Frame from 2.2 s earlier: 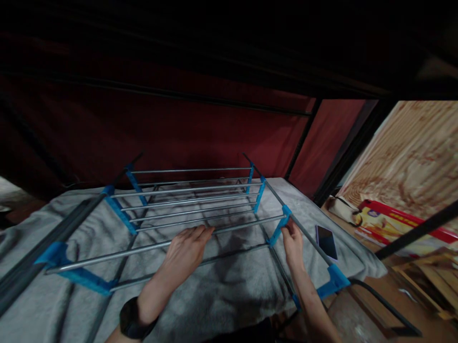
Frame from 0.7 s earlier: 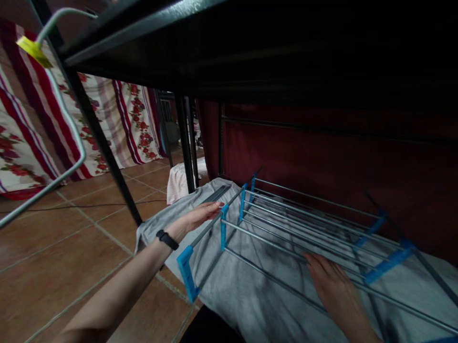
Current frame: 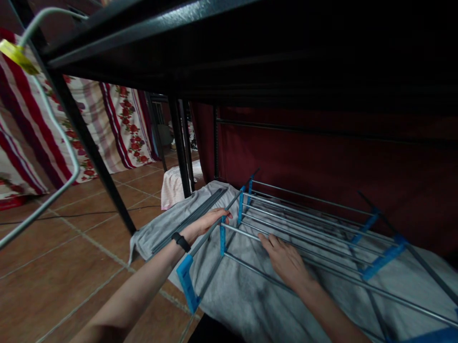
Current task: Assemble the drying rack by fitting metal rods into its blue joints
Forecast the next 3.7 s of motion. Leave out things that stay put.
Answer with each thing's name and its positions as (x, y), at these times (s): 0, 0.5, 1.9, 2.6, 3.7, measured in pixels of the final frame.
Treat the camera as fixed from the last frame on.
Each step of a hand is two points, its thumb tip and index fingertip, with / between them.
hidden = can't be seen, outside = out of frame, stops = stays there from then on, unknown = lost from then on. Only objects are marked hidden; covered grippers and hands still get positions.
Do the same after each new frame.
left hand: (231, 213)/(232, 218) (230, 214)/(231, 219) (232, 214)/(232, 219) (234, 212)/(235, 215) (248, 210)/(250, 202)
right hand: (278, 250)/(260, 237) (282, 247)/(264, 233) (276, 246)/(263, 235) (294, 276)/(276, 258) (259, 216)/(254, 213)

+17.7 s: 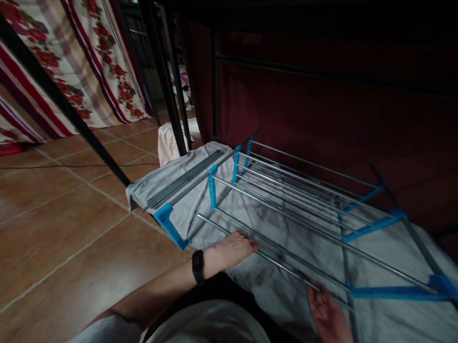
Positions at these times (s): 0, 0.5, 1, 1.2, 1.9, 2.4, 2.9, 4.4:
drying rack with blue joints: (286, 214) (286, 214) (286, 214) (286, 214) (286, 214) (286, 214) (286, 214) (292, 200)
metal rod: (265, 256) (269, 246) (262, 242) (258, 239) (267, 229) (274, 228) (278, 227) (278, 230)
left hand: (249, 250)/(255, 251) (243, 233)/(249, 237) (256, 243)/(261, 243) (261, 244)/(269, 245) (280, 240)/(285, 239) (292, 241)/(297, 239) (301, 241)/(306, 240) (308, 245)/(313, 245)
right hand: (322, 288)/(323, 285) (326, 286)/(326, 282) (314, 273)/(310, 271) (315, 268)/(312, 267) (360, 271)/(354, 269) (367, 270)/(361, 270) (378, 275)/(370, 274) (384, 289)/(396, 279)

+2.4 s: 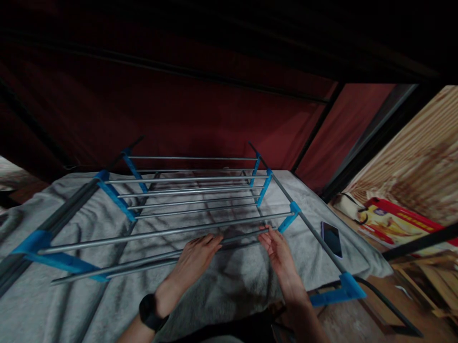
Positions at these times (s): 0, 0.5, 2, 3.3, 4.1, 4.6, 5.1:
drying rack with blue joints: (200, 208) (200, 208) (203, 207) (198, 220) (197, 221) (196, 223) (191, 224)
metal rod: (197, 248) (199, 244) (201, 246) (211, 245) (204, 248) (198, 250) (198, 247)
left hand: (217, 246)/(223, 239) (224, 241)/(230, 235) (230, 239)/(236, 234) (215, 254)/(216, 247) (32, 259)/(71, 263) (19, 263)/(64, 266) (16, 265)/(73, 266)
right hand: (269, 229)/(268, 230) (274, 228)/(272, 229) (281, 232)/(285, 219) (247, 241)/(234, 235) unknown

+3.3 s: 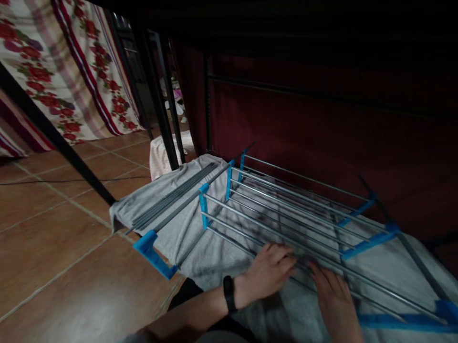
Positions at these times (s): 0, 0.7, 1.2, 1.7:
metal rod: (283, 257) (278, 255) (274, 254) (274, 250)
left hand: (290, 269)/(292, 264) (196, 194)/(204, 205) (193, 193)/(202, 205) (193, 193)/(205, 208)

